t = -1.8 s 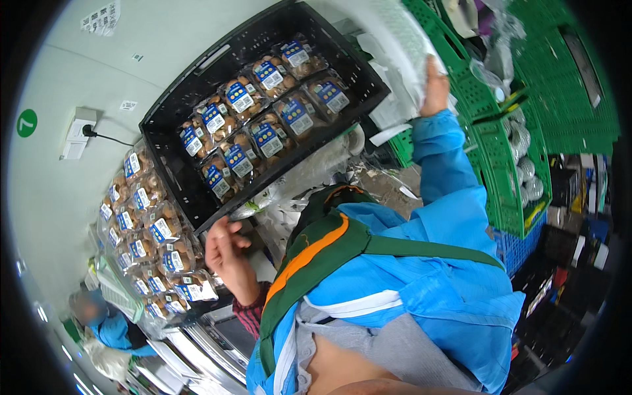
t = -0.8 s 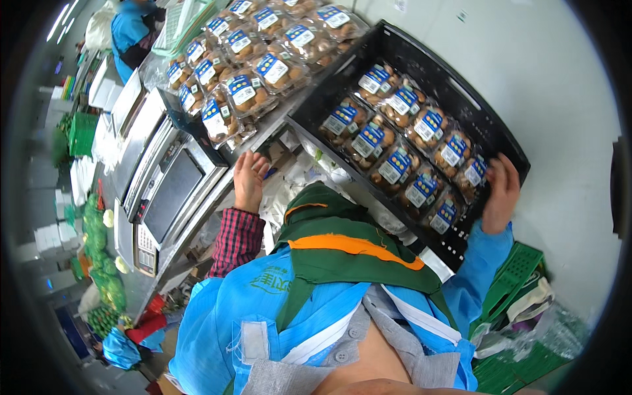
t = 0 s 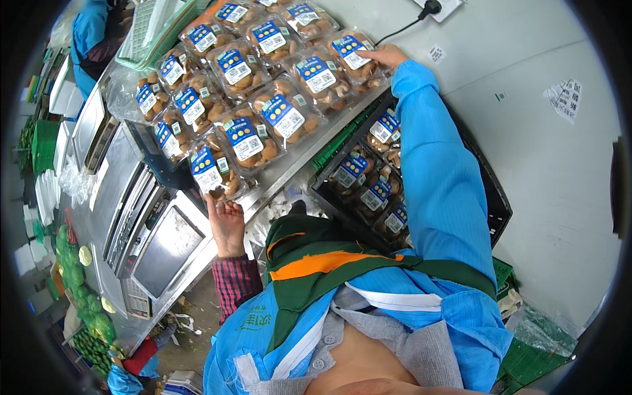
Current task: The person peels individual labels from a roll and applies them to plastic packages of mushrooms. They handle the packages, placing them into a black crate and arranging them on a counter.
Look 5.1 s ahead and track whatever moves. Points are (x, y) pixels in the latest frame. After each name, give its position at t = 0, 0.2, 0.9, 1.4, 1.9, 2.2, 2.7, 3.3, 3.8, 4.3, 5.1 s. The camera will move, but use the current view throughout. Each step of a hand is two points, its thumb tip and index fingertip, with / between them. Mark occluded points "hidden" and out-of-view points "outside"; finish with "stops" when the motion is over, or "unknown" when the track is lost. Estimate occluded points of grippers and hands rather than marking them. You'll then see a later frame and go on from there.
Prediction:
clear mushroom package with blue label: (354, 54) (358, 53) (395, 119) (417, 118) (395, 121) stops
clear mushroom package with blue label: (210, 170) (209, 167) (243, 147) (406, 159) (414, 142) (419, 149) (421, 153) (424, 158) (416, 145) stops
clear mushroom package with blue label: (318, 79) (318, 79) (318, 79) (318, 79) (318, 79) (318, 79) (319, 77) (457, 120) (433, 168) (437, 170) (444, 175)
clear mushroom package with blue label: (284, 114) (284, 114) (284, 114) (284, 114) (284, 114) (284, 114) (284, 114) (284, 114) (284, 114) (284, 114) (360, 122)
clear mushroom package with blue label: (245, 140) (245, 140) (245, 140) (245, 140) (245, 140) (245, 140) (245, 140) (245, 140) (245, 140) (245, 140) (254, 130)
left hand: (206, 198)/(220, 194) (202, 192)/(214, 188) (232, 197)/(240, 179) (381, 181)/(382, 175) (384, 137)/(378, 136) (395, 147)/(392, 153) (399, 168)/(404, 166) (408, 168)/(407, 172) (399, 153)/(399, 160) (374, 166)/(379, 160) (227, 141)/(236, 147)
right hand: (359, 54)/(372, 59) (363, 53)/(373, 41) (392, 136)/(398, 131) (421, 174)/(420, 152) (422, 149)/(422, 146) (431, 159)/(438, 153) (330, 68)/(343, 67) (478, 129)/(473, 115) (444, 176)/(444, 176) (418, 119)/(417, 110) (385, 132)/(386, 113)

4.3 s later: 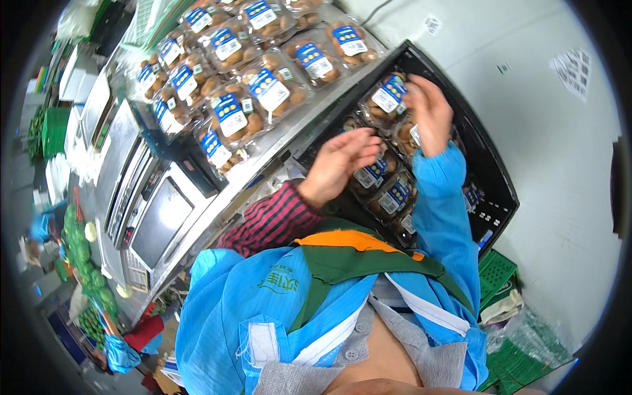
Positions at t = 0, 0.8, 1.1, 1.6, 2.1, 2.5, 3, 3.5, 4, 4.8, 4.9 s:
clear mushroom package with blue label: (271, 88) (345, 90) (468, 191) (461, 181) (472, 184) (460, 180) (466, 183) hidden hidden hidden hidden
clear mushroom package with blue label: (232, 115) (241, 99) (236, 96) (438, 161) (485, 216) (483, 206) (479, 202) hidden hidden hidden hidden
clear mushroom package with blue label: outside outside outside outside outside outside outside outside outside (360, 24) (373, 32)
clear mushroom package with blue label: (169, 115) (169, 115) (169, 115) (169, 115) (169, 115) (169, 115) (169, 115) (169, 115) (169, 115) (146, 94) (148, 87)
left hand: (362, 137)/(370, 133) (221, 112)/(230, 118) (216, 127)/(234, 121) (402, 175)/(408, 170) (449, 219)/(468, 199) (430, 195)/(454, 188) (439, 209)/(455, 194) (289, 113)/(287, 101) (180, 129)/(189, 126) (157, 110)/(163, 99) (159, 109)/(166, 97)
right hand: (414, 92)/(413, 83) (369, 99)/(377, 83) (479, 202)/(475, 194) (473, 190)/(474, 185) (487, 227)/(489, 221) (486, 211)/(492, 209) (467, 201)/(477, 197) (383, 57)/(379, 48) outside/(338, 4) (376, 2)/outside (400, 31)/(387, 18)

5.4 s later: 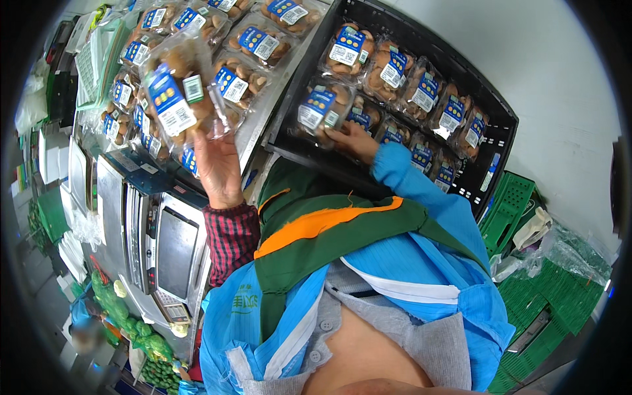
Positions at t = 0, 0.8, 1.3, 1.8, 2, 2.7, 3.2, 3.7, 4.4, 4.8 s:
clear mushroom package with blue label: (178, 94) (378, 125) (377, 135) (369, 132) stops
clear mushroom package with blue label: (194, 22) (194, 22) (194, 22) (194, 22) (191, 28) (407, 123) (398, 152) (399, 151) (399, 151) (404, 154)
clear mushroom package with blue label: (171, 66) (171, 66) (171, 66) (171, 66) (171, 66) (187, 44) (341, 65) (397, 105) (429, 168) (425, 167)
left hand: (194, 137)/(199, 118) (361, 157)/(359, 120) (365, 157)/(371, 136) (247, 93)/(248, 87) (187, 91)/(187, 93) (182, 68)/(193, 58) (311, 98)/(313, 79) (364, 132)/(365, 107) (381, 167)/(410, 137) (397, 165)/(411, 142)
right hand: (329, 135)/(327, 127) (389, 129)/(379, 122) (387, 141)/(385, 132) (232, 11)/(238, 8) (206, 19)/(217, 18) (419, 145)/(415, 130) (402, 170)/(402, 159) (408, 169)/(412, 165) (434, 170)/(430, 165) (427, 171)/(430, 158)

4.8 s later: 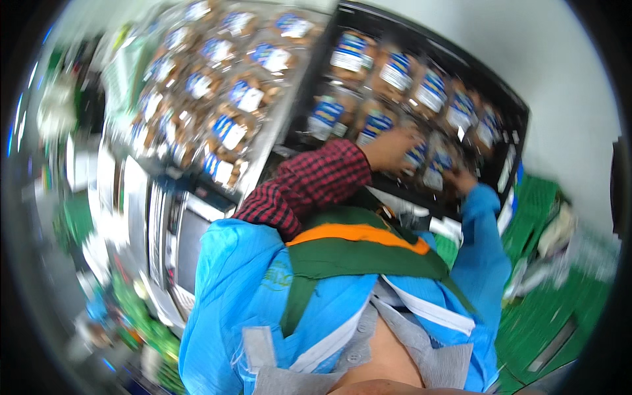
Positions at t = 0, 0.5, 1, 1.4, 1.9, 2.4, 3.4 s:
clear mushroom package with blue label: (175, 130) (174, 131) (179, 122) (272, 80) (478, 180) (467, 179) hidden
left hand: (406, 165)/(418, 141) (187, 139)/(182, 146) (183, 136)/(178, 135) (260, 120)/(248, 85) (434, 193)/(459, 160) (421, 190)/(450, 158) (192, 83)/(195, 80)
right hand: (442, 172)/(446, 160) (392, 102)/(388, 92) (216, 110)/(214, 104) (313, 76)/(318, 58) (495, 178)/(501, 174) (484, 177)/(490, 177) (277, 17)/(276, 17)

